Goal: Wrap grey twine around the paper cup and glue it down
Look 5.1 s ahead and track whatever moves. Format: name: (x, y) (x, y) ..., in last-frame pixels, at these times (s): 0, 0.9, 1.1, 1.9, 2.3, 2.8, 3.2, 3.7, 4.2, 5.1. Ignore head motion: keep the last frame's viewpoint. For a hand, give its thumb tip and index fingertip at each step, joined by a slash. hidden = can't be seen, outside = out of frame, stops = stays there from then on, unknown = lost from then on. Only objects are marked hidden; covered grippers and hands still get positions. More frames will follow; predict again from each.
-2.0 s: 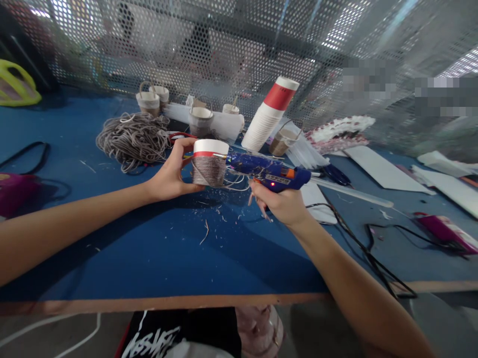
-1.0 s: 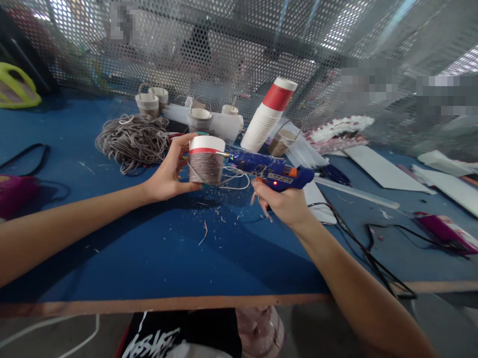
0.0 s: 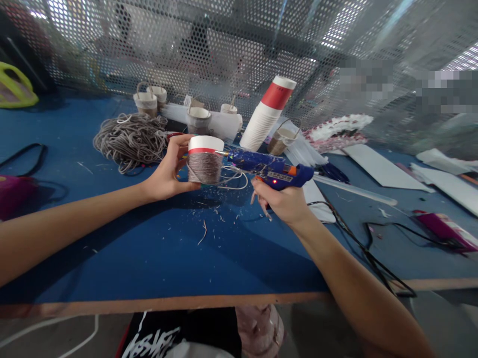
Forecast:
left hand: (202, 191)/(195, 140) (201, 190)/(192, 140) (200, 190)/(191, 140) (198, 189)/(188, 138) (197, 189)/(184, 136) (198, 189)/(184, 136) (198, 188)/(185, 136) (200, 187)/(187, 137) (202, 189)/(190, 139) (203, 188)/(192, 138)

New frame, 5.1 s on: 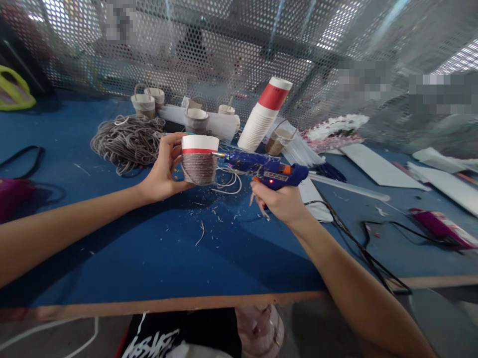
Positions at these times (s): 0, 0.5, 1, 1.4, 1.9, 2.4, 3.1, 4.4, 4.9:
twine-wrapped paper cup: (199, 160) (197, 157) (194, 155) (194, 158) (196, 155) (196, 164) (205, 175) stops
blue hot glue gun: (268, 168) (272, 166) (257, 181) (248, 186) stops
left hand: (201, 188)/(188, 139) (198, 185)/(185, 135) (202, 181)/(190, 127) (201, 179)/(191, 127) (199, 177)/(185, 125) (199, 179)/(188, 124) (201, 190)/(203, 136) (201, 198)/(207, 145) (201, 200)/(213, 164)
right hand: (251, 183)/(262, 195) (253, 179)/(262, 189) (251, 197)/(271, 186) (209, 188)/(232, 172) (225, 172)/(231, 162) (212, 182)/(216, 170) (231, 174)/(236, 161) (231, 169)/(231, 176) (230, 170)/(234, 178)

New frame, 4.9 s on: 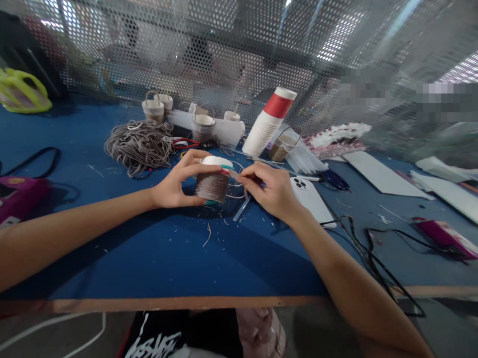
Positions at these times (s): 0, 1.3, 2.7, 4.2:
left hand: (208, 203)/(221, 169) (202, 207)/(202, 140) (201, 210)/(200, 137) (195, 199)/(200, 138)
right hand: (237, 176)/(241, 183) (248, 175)/(244, 179) (249, 199)/(250, 194) (255, 199)/(255, 208)

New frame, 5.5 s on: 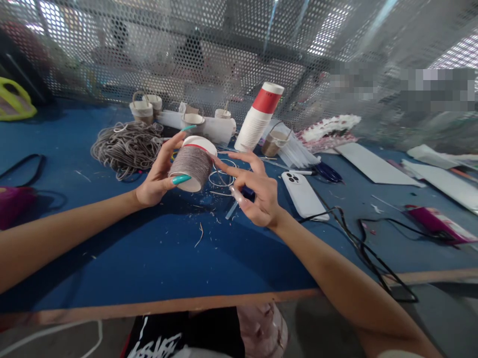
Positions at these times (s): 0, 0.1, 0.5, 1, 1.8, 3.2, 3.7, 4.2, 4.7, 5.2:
twine-wrapped paper cup: (193, 164) (193, 164) (192, 162) (200, 166) (204, 176) (203, 175) (203, 175) (203, 174) (201, 171) (198, 166)
left hand: (178, 186)/(180, 134) (178, 185)/(180, 133) (175, 179)/(179, 132) (187, 194)/(189, 136) (198, 201)/(191, 138) (194, 202)/(191, 138) (192, 202)/(193, 139) (193, 201)/(194, 141) (191, 199)/(192, 139) (190, 196)/(188, 137)
right hand: (235, 194)/(239, 199) (236, 194)/(240, 200) (239, 191)/(233, 199) (209, 200)/(234, 151) (213, 202)/(218, 189) (234, 197)/(234, 195) (232, 199)/(239, 205) (236, 200)/(239, 197) (234, 198)/(238, 204) (241, 194)/(245, 199)

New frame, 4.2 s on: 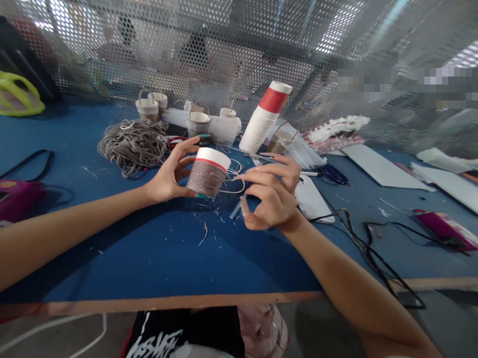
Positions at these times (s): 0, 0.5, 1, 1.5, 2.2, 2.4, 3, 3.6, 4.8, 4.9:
twine-wrapped paper cup: (208, 173) (207, 170) (204, 165) (204, 165) (205, 165) (204, 165) (203, 161) (206, 171) (189, 151) (188, 151)
left hand: (198, 200)/(200, 139) (196, 198)/(198, 138) (195, 195)/(195, 136) (197, 196)/(199, 138) (198, 198)/(199, 140) (195, 197)/(196, 142) (195, 193)/(194, 141) (201, 199)/(204, 144) (190, 171)/(178, 138) (188, 171)/(177, 138)
right hand: (242, 199)/(245, 197) (240, 198)/(243, 204) (247, 194)/(250, 199) (242, 198)/(242, 205) (240, 194)/(240, 191) (237, 199)/(236, 201) (248, 186)/(240, 192) (217, 199)/(235, 156) (197, 233)/(198, 228) (198, 244)/(200, 242)

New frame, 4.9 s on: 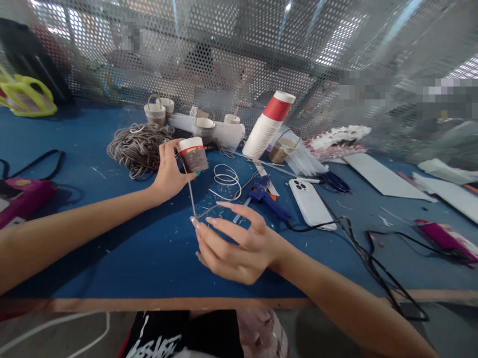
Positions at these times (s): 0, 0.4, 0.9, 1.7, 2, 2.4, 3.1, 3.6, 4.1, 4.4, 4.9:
twine-wrapped paper cup: (193, 155) (196, 156) (203, 161) (211, 172) (211, 173) (212, 174) (213, 174) (213, 172) stops
blue hot glue gun: (264, 197) (264, 197) (270, 185) (264, 181) (260, 184) (261, 184) (263, 185) (266, 183) (269, 182) (270, 181) (273, 181)
left hand: (193, 174)/(183, 142) (195, 174)/(190, 136) (200, 178)/(196, 142) (206, 183)/(209, 153) (203, 185)/(210, 155) (205, 186)/(211, 156) (207, 187)/(212, 153) (207, 188)/(211, 149) (207, 188)/(211, 149) (209, 188)/(210, 149) (209, 187)/(205, 150)
right hand: (203, 247)/(205, 244) (265, 190)/(277, 164) (272, 193)/(276, 188) (243, 188)/(252, 206) (240, 192)/(248, 209) (241, 193)/(253, 212) (243, 193)/(260, 212) (245, 193)/(260, 209) (244, 193)/(265, 212) (246, 191)/(264, 212) (251, 191)/(266, 211)

